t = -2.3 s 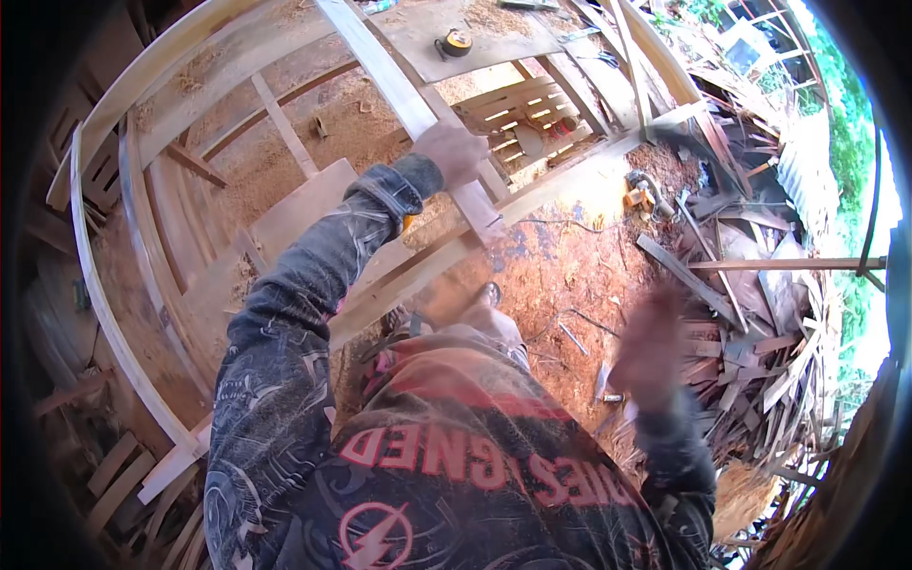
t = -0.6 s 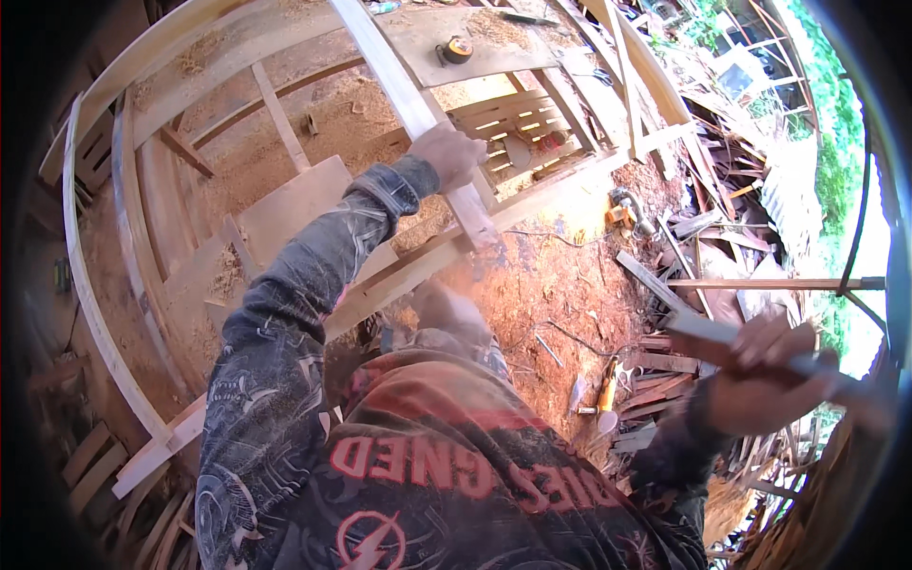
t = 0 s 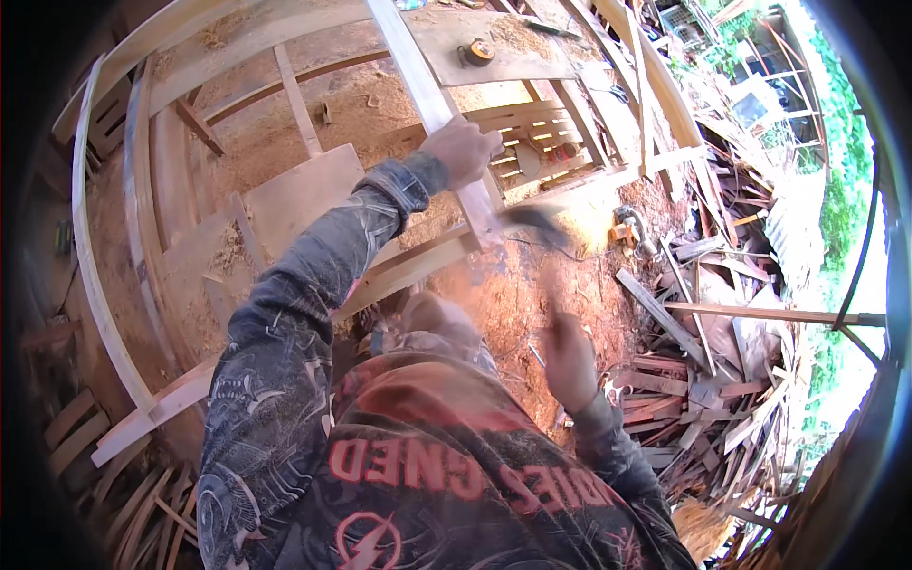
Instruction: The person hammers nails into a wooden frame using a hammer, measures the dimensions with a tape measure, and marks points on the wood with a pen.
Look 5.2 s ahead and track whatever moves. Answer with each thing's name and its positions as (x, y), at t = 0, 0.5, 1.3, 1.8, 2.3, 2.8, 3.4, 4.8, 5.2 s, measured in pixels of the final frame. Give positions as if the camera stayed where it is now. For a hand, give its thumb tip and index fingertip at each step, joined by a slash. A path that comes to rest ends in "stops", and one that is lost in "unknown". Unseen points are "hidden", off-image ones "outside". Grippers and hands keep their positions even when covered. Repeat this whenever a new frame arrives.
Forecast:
claw hammer with wooden handle: (550, 271) (535, 264) (527, 129) (153, 342) (70, 449) (53, 371) (84, 452) (185, 489) (184, 479)
long pale wooden slat: (83, 249) (83, 249) (83, 249) (83, 249) (83, 249) (83, 249) (83, 249) (83, 249) (264, 122)
left hand: (490, 152)/(483, 150) (427, 248)/(415, 261) (402, 385)/(401, 389) (265, 486)/(265, 483) (209, 539)/(210, 537) (105, 467)/(107, 468) (76, 369)/(78, 366) (120, 54)/(126, 57) (174, 12)/(182, 7)
right hand: (548, 333)/(556, 327) (559, 313)/(567, 310) (530, 188)/(518, 190) (200, 386)/(207, 377) (85, 470)/(87, 464) (51, 375)/(55, 379) (80, 450)/(86, 444) (195, 468)/(200, 467) (188, 470)/(187, 463)

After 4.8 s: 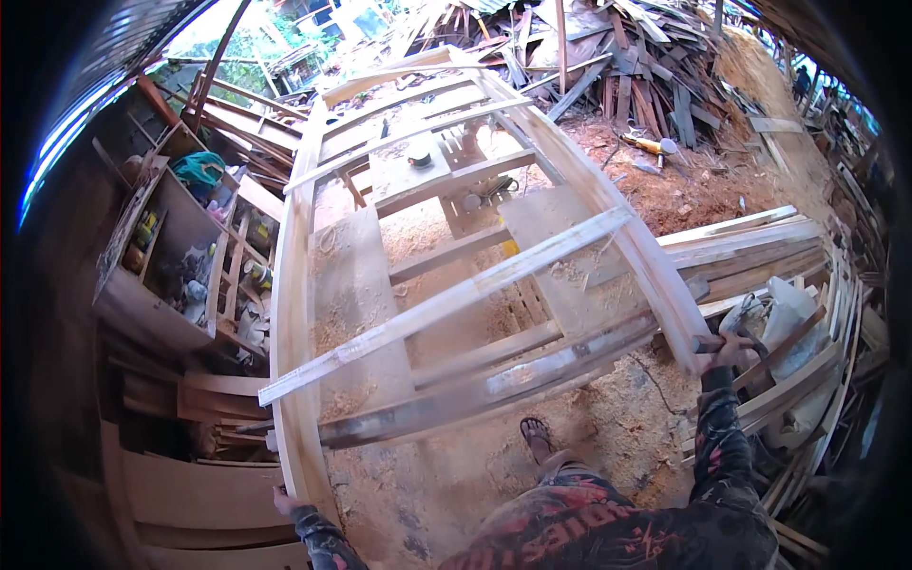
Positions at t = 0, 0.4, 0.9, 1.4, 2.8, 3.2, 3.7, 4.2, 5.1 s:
claw hammer with wooden handle: (741, 346) (734, 360) (642, 541) (661, 523) (728, 314) (767, 265) (783, 241) (862, 233) (864, 238)
long pale wooden slat: (456, 299) (459, 278) (490, 295) (505, 351) (540, 361) (545, 363) (534, 364) stops
left hand: (269, 485)/(280, 478) (283, 368)/(278, 366) (377, 330)/(372, 320) (407, 380)/(400, 375) (684, 299)/(686, 293) (685, 299)/(686, 294) (656, 304)/(639, 314) (650, 300)/(635, 319) (653, 297)/(643, 320)
right hand: (722, 329)/(720, 330) (725, 355)/(721, 355) (648, 528)/(644, 531) (650, 523)/(646, 529) (742, 346)/(744, 343) (784, 311)/(785, 299) (795, 296)/(796, 285) (841, 255)/(834, 261) (849, 244)/(835, 252)

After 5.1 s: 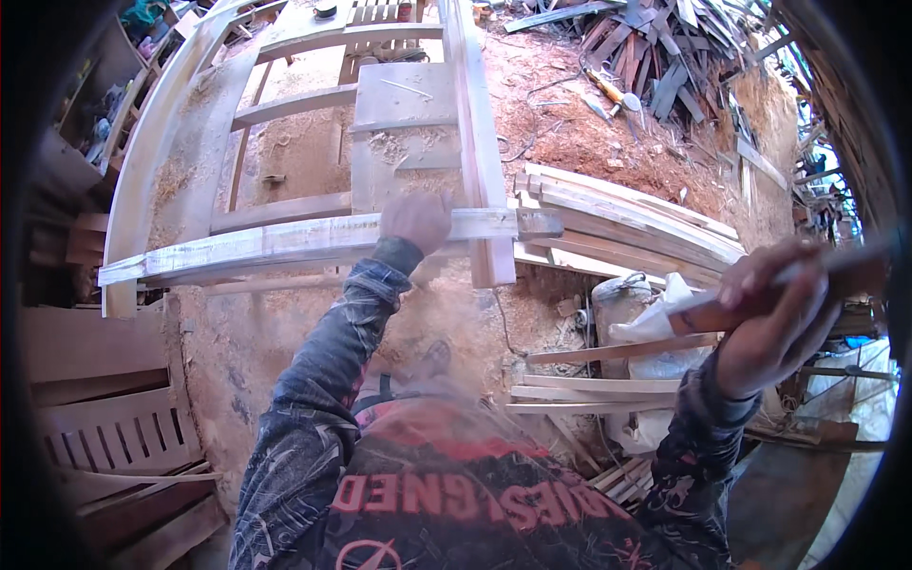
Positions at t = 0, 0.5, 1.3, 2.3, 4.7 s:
claw hammer with wooden handle: (826, 278) (691, 202) (532, 269) (182, 141) (197, 122)
yellow and orange tape measure: (325, 9) (325, 9) (325, 9) (325, 9) (373, 33)
long pale wooden slat: (306, 237) (303, 235) (241, 241) stops
left hand: (449, 195)/(433, 220) (451, 195)/(436, 216) (247, 477)/(248, 478) (141, 399)/(147, 402) (213, 2)/(214, 6)
right hand: (791, 264)/(753, 259) (627, 269)/(638, 268) (524, 294)/(541, 296) (191, 156)/(205, 144) (365, 17)/(372, 22)

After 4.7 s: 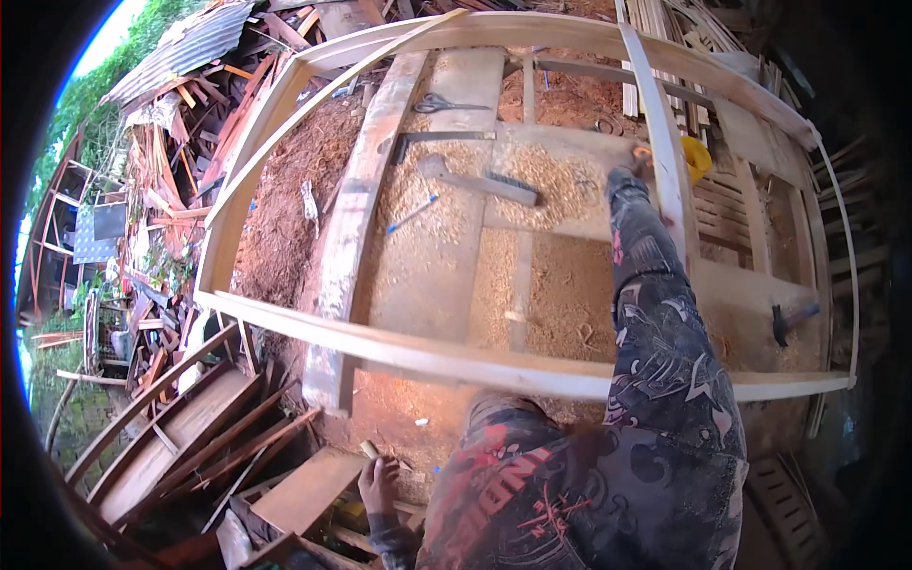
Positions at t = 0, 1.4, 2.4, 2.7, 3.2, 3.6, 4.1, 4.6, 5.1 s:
yellow and orange tape measure: (641, 154) (320, 443) (233, 445) (218, 427) (206, 352) (206, 342) (196, 352) (183, 348) (186, 350)
blue ballpoint pen: (412, 214) (403, 202) (259, 406) (241, 398) (235, 330) (237, 332) (225, 341) (228, 321) (236, 303)
small wood block: (369, 450) (268, 461) hidden hidden hidden hidden hidden hidden hidden
left hand: (373, 475)/(381, 471) (293, 446)/(304, 422) (231, 447)/(227, 432) (215, 426)/(212, 413) (197, 350)/(192, 338) (194, 340)/(191, 328) (191, 351)/(187, 339) stops
right hand: (582, 162)/(590, 158) (366, 228)/(369, 222) (222, 439)/(237, 432) (211, 419)/(218, 413) (189, 340)/(192, 334) (192, 330)/(195, 323) (186, 340)/(190, 336) (171, 331)/(177, 328) (178, 324)/(180, 318)

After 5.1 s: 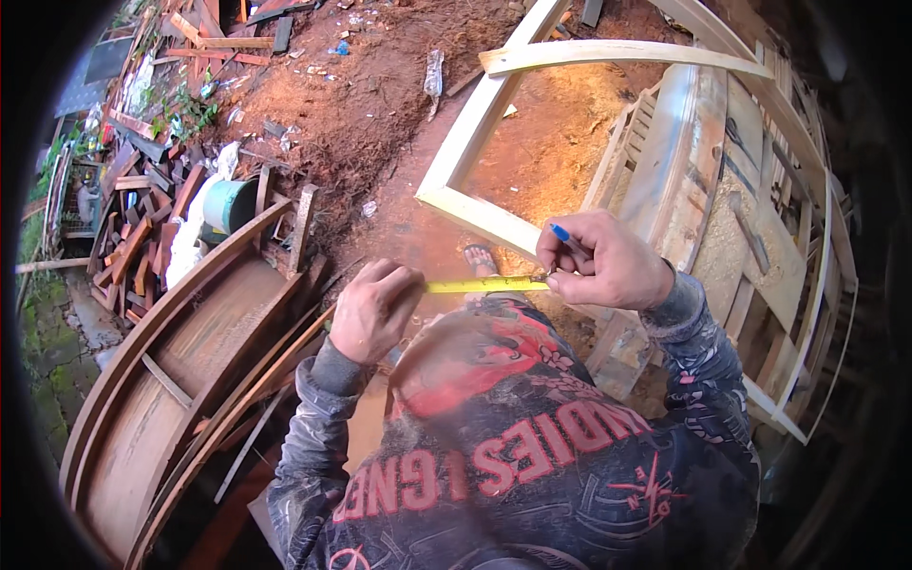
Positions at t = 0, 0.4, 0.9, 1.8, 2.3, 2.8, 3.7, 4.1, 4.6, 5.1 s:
yellow and orange tape measure: (403, 292) (367, 291) (355, 295) (392, 313) (400, 283) (358, 307) (368, 306) (315, 339) (253, 390) (251, 450)
blue ballpoint pen: (566, 237) (598, 240) (611, 279) (576, 239) (530, 240) (768, 146) (676, 2) outside (653, 87) (567, 158)
left hand: (415, 294)/(416, 281) (397, 285)/(396, 269) (379, 290)/(380, 272) (413, 308)/(412, 297) (422, 272)/(418, 273) (375, 316)/(367, 310) (387, 291)/(380, 307) (333, 319)/(323, 331) (265, 374)/(259, 384) (268, 447)/(266, 459)
right hand: (556, 287)/(556, 271) (580, 286)/(575, 267) (580, 287)/(571, 274) (563, 278)/(552, 272) (492, 252)/(484, 240) (762, 114)/(768, 128) outside outside (637, 82)/(631, 94) (575, 122)/(540, 143)

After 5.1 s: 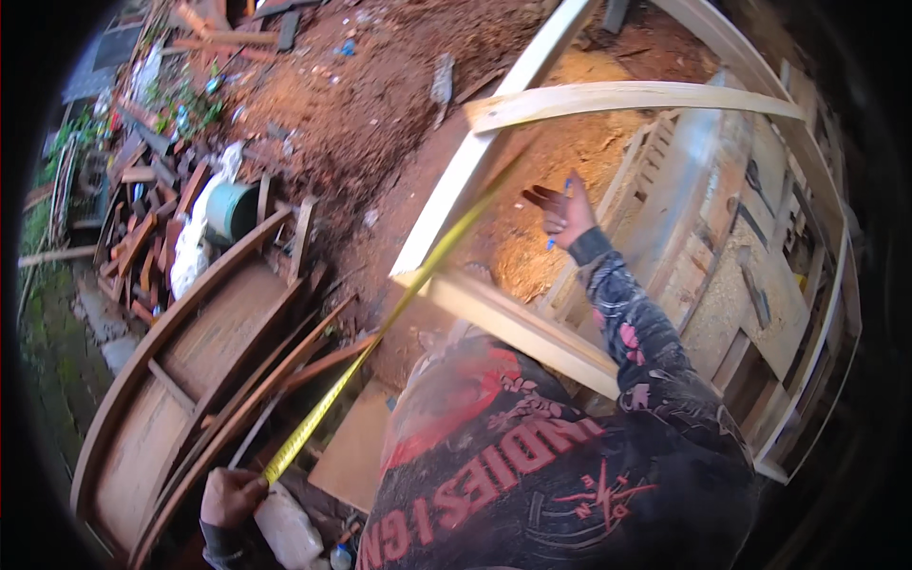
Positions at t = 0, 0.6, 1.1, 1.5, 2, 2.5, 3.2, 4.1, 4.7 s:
yellow and orange tape measure: (248, 487) (257, 502) (273, 514) (262, 480) (298, 455) (350, 382) (383, 325) (381, 349) (394, 358)
blue ballpoint pen: (561, 207) (510, 214) (561, 179) (582, 166) (607, 151) (719, 79) (606, 7) (612, 6) (618, 12)
left hand: (261, 487)/(260, 493) (273, 502)/(271, 504) (289, 516)/(286, 515) (274, 491)/(269, 487) (304, 459)/(301, 456) (362, 373)/(361, 380) (403, 312)/(396, 321) (394, 337)/(390, 344) (392, 341)/(386, 358)
right hand: (574, 168)/(535, 187) (501, 188)/(494, 222) (555, 135)/(559, 142) (605, 112)/(593, 114) (628, 102)/(615, 106) (712, 66)/(706, 66) (589, 8)/(597, 19) (594, 6)/(602, 16) outside/(599, 1)

